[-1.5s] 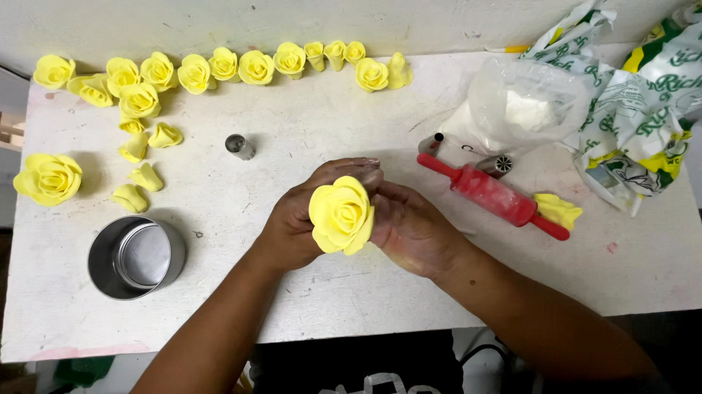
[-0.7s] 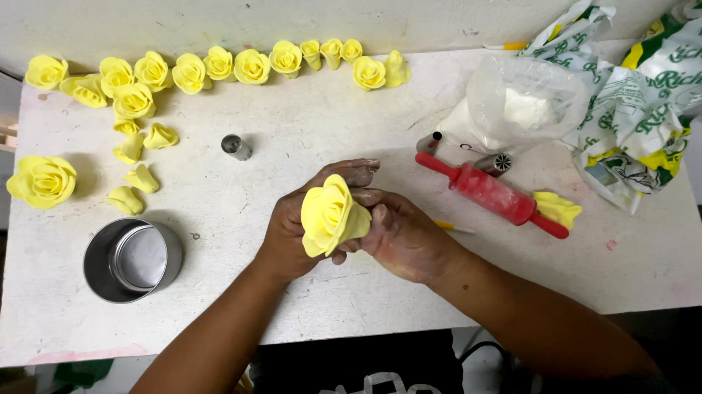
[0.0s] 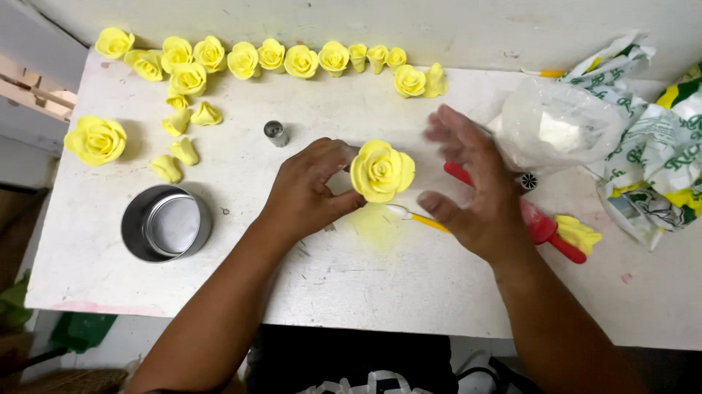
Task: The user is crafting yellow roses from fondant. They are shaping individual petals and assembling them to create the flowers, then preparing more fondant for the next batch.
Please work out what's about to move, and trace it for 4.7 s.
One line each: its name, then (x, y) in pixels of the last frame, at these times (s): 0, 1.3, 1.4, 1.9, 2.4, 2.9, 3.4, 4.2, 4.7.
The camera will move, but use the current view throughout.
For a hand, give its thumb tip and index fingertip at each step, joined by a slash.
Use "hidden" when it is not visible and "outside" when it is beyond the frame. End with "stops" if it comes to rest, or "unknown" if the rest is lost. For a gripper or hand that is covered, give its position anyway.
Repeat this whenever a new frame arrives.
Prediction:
large yellow fondant rose: (382, 171) (384, 173) (386, 175) (393, 181) (383, 182) (389, 181) (399, 175) stops
left hand: (377, 190)/(359, 169) (381, 188)/(375, 157) (386, 185)/(379, 153) (386, 184)/(397, 151) (382, 187)/(396, 166) (387, 182)/(393, 172) (391, 171)/(393, 160) (384, 174)/(403, 162) (393, 192)/(404, 170)
right hand: (417, 203)/(448, 110) (411, 175)/(390, 169) (408, 174)/(387, 171) (421, 179)/(397, 172) (405, 184)/(396, 173) (405, 188)/(393, 182) stops

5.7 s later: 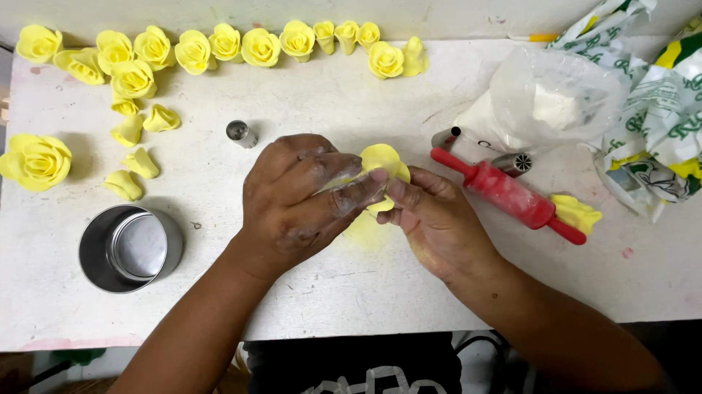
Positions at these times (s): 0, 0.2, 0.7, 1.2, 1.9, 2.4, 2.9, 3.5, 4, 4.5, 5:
large yellow fondant rose: (383, 173) (382, 182) (368, 192) (364, 205) (359, 211) (357, 207) (361, 197) (375, 165) (371, 168) (370, 172) (381, 172)
left hand: (380, 187)/(380, 179) (368, 200)/(372, 175) (360, 190)/(364, 162) (363, 193)/(363, 173) (350, 217)/(354, 197) (346, 214)/(357, 202) (345, 203)/(361, 192) (369, 192)/(362, 166) (355, 190)/(367, 173) (358, 204)/(356, 177) (358, 192)/(360, 173)
right hand: (391, 185)/(381, 174) (393, 192)/(377, 178) (389, 196)/(373, 184) (399, 202)/(375, 183) (396, 214)/(368, 200) (387, 211)/(364, 199) (383, 208)/(371, 202) (384, 193)/(380, 174) (376, 198)/(373, 176) (378, 203)/(376, 184) (388, 203)/(388, 167)

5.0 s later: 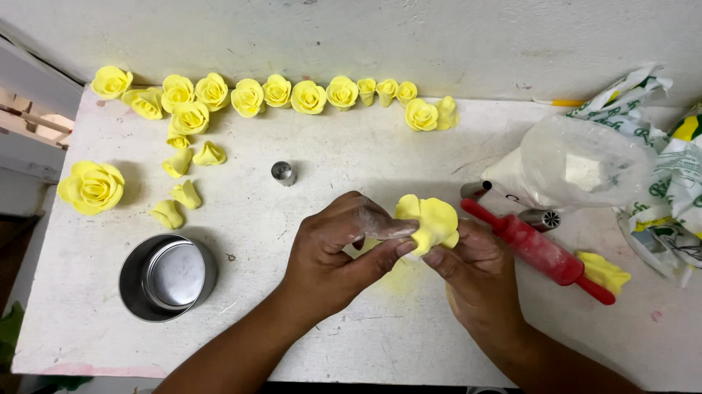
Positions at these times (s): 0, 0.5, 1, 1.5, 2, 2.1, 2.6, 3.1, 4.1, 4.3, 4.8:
large yellow fondant rose: (427, 224) (425, 223) (430, 226) (423, 227) (441, 194) (450, 190) (425, 236) (418, 220) (417, 212) stops
left hand: (410, 245)/(414, 227) (405, 240)/(412, 224) (417, 255)/(419, 208) (417, 254)/(427, 221) (431, 233)/(413, 186) (427, 240)/(418, 193) (413, 254)/(422, 226) (409, 242)/(413, 204) (413, 225)/(398, 197) stops
right hand: (428, 253)/(428, 218) (430, 250)/(426, 220) (436, 252)/(432, 223) (424, 257)/(420, 227) (450, 212)/(446, 182) (447, 216)/(460, 190) (432, 252)/(417, 234) (451, 235)/(454, 209) (449, 224)/(441, 223) (449, 224)/(439, 223) (450, 220)/(440, 211)

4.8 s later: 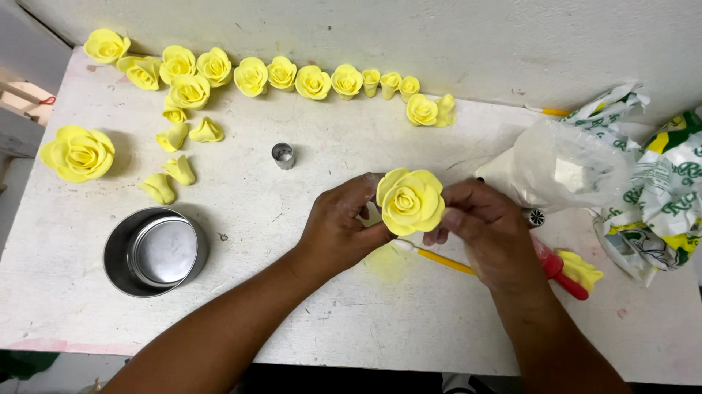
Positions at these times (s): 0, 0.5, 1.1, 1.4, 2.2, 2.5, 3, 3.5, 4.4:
large yellow fondant rose: (410, 201) (423, 235) (424, 235) (425, 236) (437, 255) (437, 256) (433, 228) (419, 199) (430, 213)
left hand: (407, 219)/(398, 191) (425, 239)/(427, 206) (423, 242)/(427, 209) (426, 240)/(430, 206) (418, 266)/(426, 239) (419, 264)/(429, 234) (419, 248)/(422, 217) (409, 222)/(402, 184) (417, 228)/(416, 189)
right hand: (444, 212)/(434, 203) (452, 226)/(455, 175) (451, 222)/(456, 176) (451, 220)/(456, 176) (448, 223)/(445, 203) (444, 224)/(447, 201) (462, 216)/(475, 183) (426, 258)/(420, 234) (442, 221)/(418, 165)

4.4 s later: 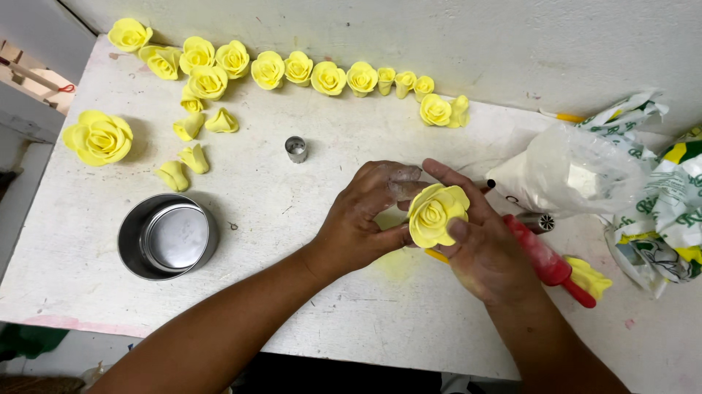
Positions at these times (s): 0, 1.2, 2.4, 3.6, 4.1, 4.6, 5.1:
large yellow fondant rose: (438, 214) (422, 222) (437, 203) (436, 203) (432, 210) (409, 219) (391, 213)
left hand: (424, 229)/(425, 190) (408, 199)/(392, 216) (419, 218)/(402, 219) (414, 209)/(402, 215) (405, 207)/(416, 170) (398, 247)/(394, 205) (384, 233)/(375, 197)
right hand: (450, 223)/(428, 166) (418, 221)/(413, 169) (436, 202)/(437, 153) (436, 203)/(438, 152) (427, 210)/(430, 155) (407, 223)/(406, 161) (421, 207)/(421, 159)

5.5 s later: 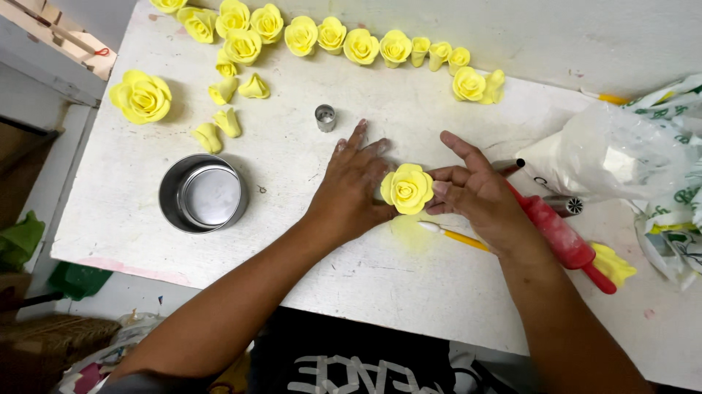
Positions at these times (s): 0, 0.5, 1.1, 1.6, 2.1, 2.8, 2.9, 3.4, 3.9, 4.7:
left hand: (402, 210)/(393, 171) (399, 210)/(392, 169) (399, 209)/(395, 175) (395, 209)/(396, 182) (356, 173)/(398, 159) (370, 168)/(402, 169) (369, 168)/(402, 168) (389, 169)/(394, 166) stops
right hand: (437, 188)/(444, 137) (440, 189)/(452, 135) (430, 214)/(413, 195) stops

